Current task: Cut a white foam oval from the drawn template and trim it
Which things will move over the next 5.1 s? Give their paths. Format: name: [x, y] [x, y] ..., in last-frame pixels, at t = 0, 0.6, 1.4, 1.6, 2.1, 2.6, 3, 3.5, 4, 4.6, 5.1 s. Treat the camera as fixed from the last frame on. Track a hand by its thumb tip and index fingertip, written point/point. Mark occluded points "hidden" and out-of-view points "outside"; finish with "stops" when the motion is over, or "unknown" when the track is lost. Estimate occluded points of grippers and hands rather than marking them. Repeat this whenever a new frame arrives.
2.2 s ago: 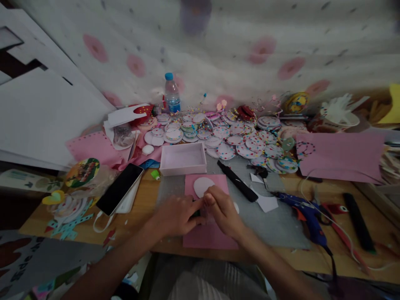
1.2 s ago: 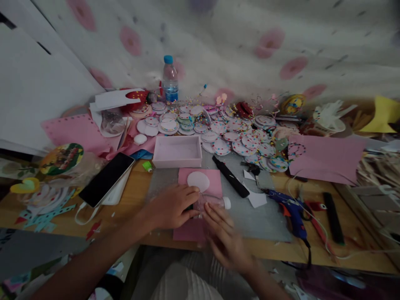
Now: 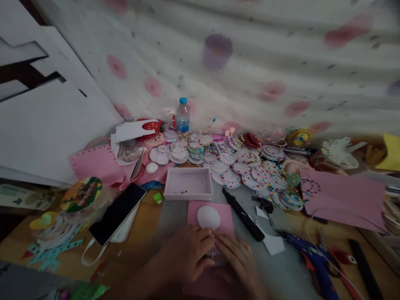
left hand: [213, 265]/[215, 249] [211, 265]/[211, 250] [214, 260]/[214, 242] stops
right hand: [218, 265]/[216, 242] [214, 268]/[215, 241] [220, 264]/[217, 240] [228, 261]/[218, 240] [220, 266]/[217, 244] [219, 265]/[217, 241] [217, 265]/[217, 242] [220, 265]/[217, 244] [216, 267]/[217, 243] [219, 260]/[211, 246] [220, 264]/[218, 241]

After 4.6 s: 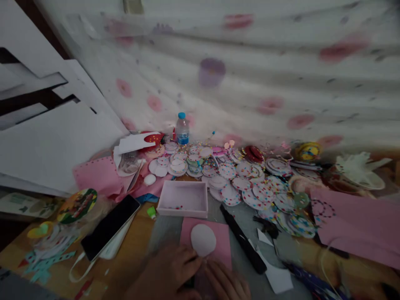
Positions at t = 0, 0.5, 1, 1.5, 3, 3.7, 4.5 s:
clear plastic bottle with green label: [200, 281] [199, 293] [202, 299] outside [199, 292] [198, 297] outside
left hand: outside/[203, 265] [201, 295]/[202, 265] [202, 291]/[202, 266] [200, 284]/[203, 259] [200, 293]/[190, 261] [199, 297]/[189, 263] outside/[192, 260]
right hand: [210, 291]/[202, 271] [209, 296]/[207, 267] [217, 287]/[207, 265] outside/[208, 269] outside/[204, 262] outside/[203, 265] outside/[206, 265]

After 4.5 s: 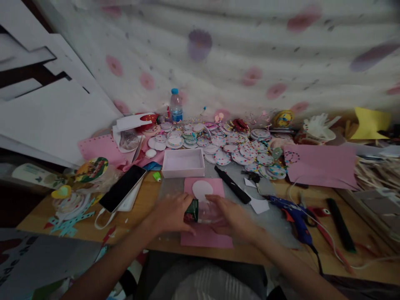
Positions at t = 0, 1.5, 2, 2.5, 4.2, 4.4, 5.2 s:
clear plastic bottle with green label: [200, 212] hidden hidden [53, 197] stops
thin white trimmed strip: hidden [226, 206] [226, 207] [221, 214] [208, 200] [209, 205] [206, 217]
right hand: [214, 225]/[206, 200] [240, 203]/[229, 196] [246, 197]/[230, 198] [239, 201]/[231, 213] [228, 209]/[227, 235] [224, 208]/[230, 230] [231, 197]/[229, 210]

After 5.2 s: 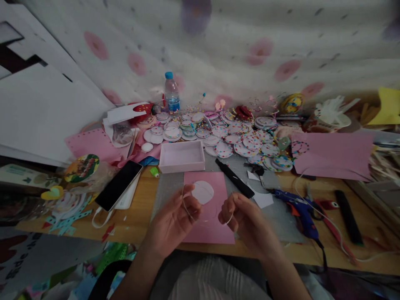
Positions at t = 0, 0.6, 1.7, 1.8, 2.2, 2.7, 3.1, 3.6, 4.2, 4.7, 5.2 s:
thin white trimmed strip: [206, 221] [209, 198] [210, 211] [210, 211] [206, 215] [204, 202] [221, 221] [215, 211] [212, 209] [208, 204] [208, 195]
left hand: [183, 198]/[192, 188] [193, 206]/[195, 209] [204, 215]/[210, 225] [201, 208]/[207, 218] [205, 206]/[213, 219] [203, 218]/[204, 236] [226, 270]/[228, 286] [208, 233]/[211, 255] [204, 221]/[208, 242] [197, 198]/[196, 209] [194, 204]/[200, 208]
right hand: [234, 197]/[232, 212] [240, 197]/[239, 205] [209, 238]/[213, 197] [209, 237]/[212, 200] [210, 232]/[206, 203] [239, 209]/[230, 230] [225, 208]/[222, 221] [223, 221]/[219, 227] [215, 227]/[210, 232] [223, 208]/[218, 208] [223, 205]/[216, 207]

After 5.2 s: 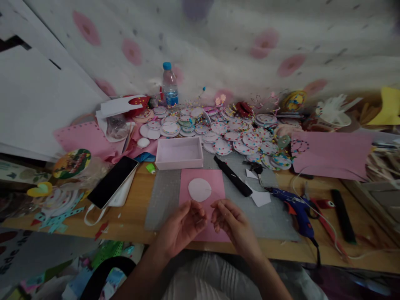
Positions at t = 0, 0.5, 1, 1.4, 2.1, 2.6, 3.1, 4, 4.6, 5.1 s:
thin white trimmed strip: [206, 193] [208, 202] [211, 202] [212, 201] [207, 200] [205, 205] [224, 204] [217, 206] hidden hidden
left hand: [191, 202]/[197, 207] [195, 213]/[199, 227] [200, 220]/[200, 235] [201, 217]/[203, 229] [195, 198]/[197, 206] [196, 191]/[200, 198] [188, 189]/[188, 185] [194, 211]/[200, 200] [204, 201]/[203, 204] [162, 196]/[160, 198]
right hand: [220, 204]/[213, 206] [220, 207]/[218, 208] [222, 207]/[220, 209] [223, 205]/[221, 207] [217, 204]/[216, 205] [210, 208]/[206, 208] [217, 203]/[219, 203] [283, 205]/[286, 199] [283, 211]/[296, 215] [285, 215]/[291, 215]

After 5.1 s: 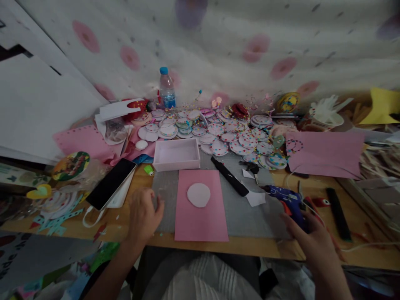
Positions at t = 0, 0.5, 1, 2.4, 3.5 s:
white foam oval: [199, 195] [199, 195] [200, 196] [190, 198] [190, 201]
blue hot glue gun: [289, 200] [265, 204] [257, 206] [230, 213] [226, 206]
left hand: [159, 197]/[158, 199] [172, 208]/[170, 193] [204, 205]/[202, 187] [184, 185]/[198, 183] [185, 187]/[204, 191]
right hand: [280, 214]/[287, 214] [256, 216]/[267, 221] [245, 215]/[257, 222] [222, 227]/[219, 220] [217, 216]/[218, 224]

